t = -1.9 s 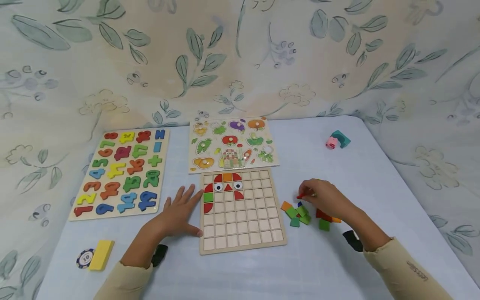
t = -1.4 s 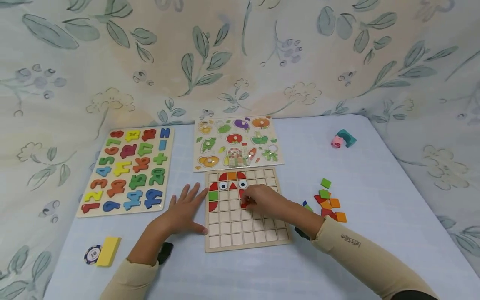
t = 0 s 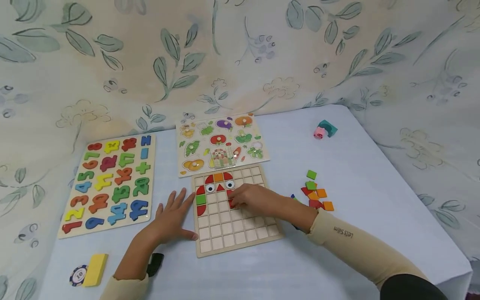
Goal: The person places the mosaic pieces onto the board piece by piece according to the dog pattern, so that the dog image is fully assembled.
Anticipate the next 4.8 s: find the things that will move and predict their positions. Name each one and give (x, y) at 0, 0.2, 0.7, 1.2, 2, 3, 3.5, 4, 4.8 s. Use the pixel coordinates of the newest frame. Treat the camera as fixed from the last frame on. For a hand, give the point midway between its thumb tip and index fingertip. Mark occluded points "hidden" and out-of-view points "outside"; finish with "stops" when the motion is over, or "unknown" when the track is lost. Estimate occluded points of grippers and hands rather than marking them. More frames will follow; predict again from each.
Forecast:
red quarter-circle tile: hidden hidden (305, 191) (244, 189) (212, 199) stops
red quarter-circle tile: hidden hidden hidden hidden (313, 204) (313, 204) (285, 195) (214, 207) (213, 206)
right hand: (238, 206) (270, 192) (305, 194) (248, 189) (212, 198) (314, 207) (285, 198) (216, 209) (214, 209)

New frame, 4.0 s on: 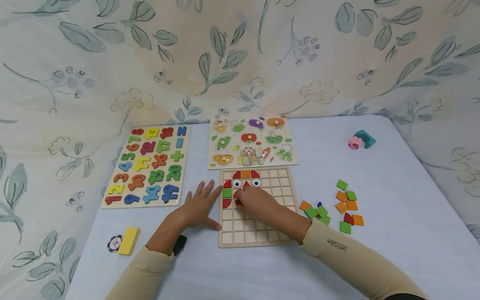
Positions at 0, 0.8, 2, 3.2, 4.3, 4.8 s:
orange square tile: (305, 206) (305, 206) (290, 191) (247, 201) stops
green square tile: (311, 212) (311, 212) hidden hidden (248, 214) (247, 211)
right hand: (239, 204) (237, 204) (289, 194) (283, 199) (249, 217) (258, 216)

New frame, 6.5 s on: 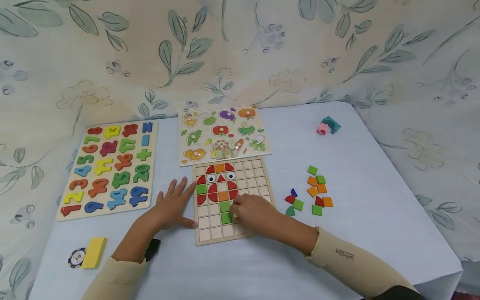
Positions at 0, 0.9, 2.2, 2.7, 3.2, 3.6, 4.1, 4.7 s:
green square tile: (299, 204) (299, 200) (226, 230) stops
orange square tile: (312, 181) (312, 181) (312, 181) (310, 180) (309, 179) (254, 197) (233, 204) (235, 204)
right hand: (236, 217) (305, 204) (228, 234) (290, 188) (310, 182) (254, 200) (232, 209) (304, 191)

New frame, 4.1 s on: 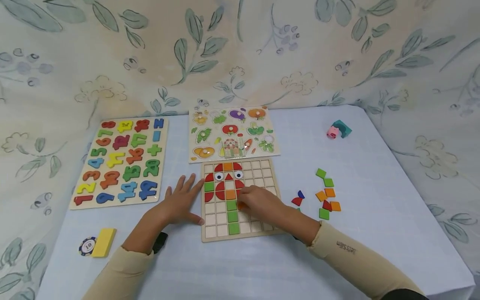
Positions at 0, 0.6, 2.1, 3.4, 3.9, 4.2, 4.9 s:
orange square tile: (321, 196) hidden (243, 217) stops
orange square tile: (330, 193) (330, 193) (330, 193) (309, 187) (253, 203) stops
right hand: (239, 209) (312, 194) (243, 221) (306, 193) (251, 208) (252, 207) (332, 210)

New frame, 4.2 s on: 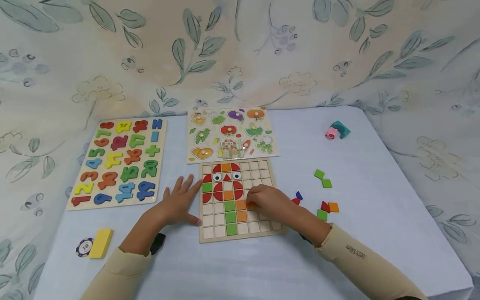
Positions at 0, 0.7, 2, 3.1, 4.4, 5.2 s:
orange square tile: (334, 208) (333, 207) (253, 215) stops
teal quarter-circle tile: (295, 215) (295, 215) hidden (260, 202) stops
right hand: (249, 208) (330, 211) (282, 210) (259, 202) (262, 207) (313, 209)

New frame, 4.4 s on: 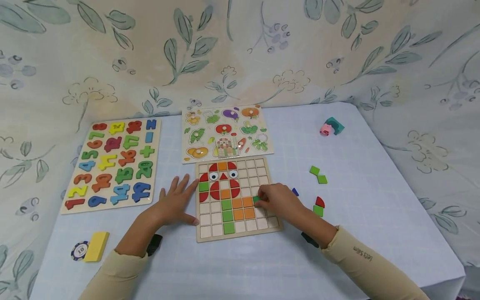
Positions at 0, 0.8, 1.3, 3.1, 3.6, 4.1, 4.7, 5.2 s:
green square tile: (318, 211) (318, 211) (316, 212) (260, 212) stops
green square tile: (322, 179) (322, 179) (322, 179) hidden (263, 224) stops
red quarter-circle tile: (292, 199) (292, 199) (292, 199) (292, 199) (292, 199) (292, 199) (263, 177) (243, 174)
right hand: (258, 205) (308, 205) (318, 218) unknown

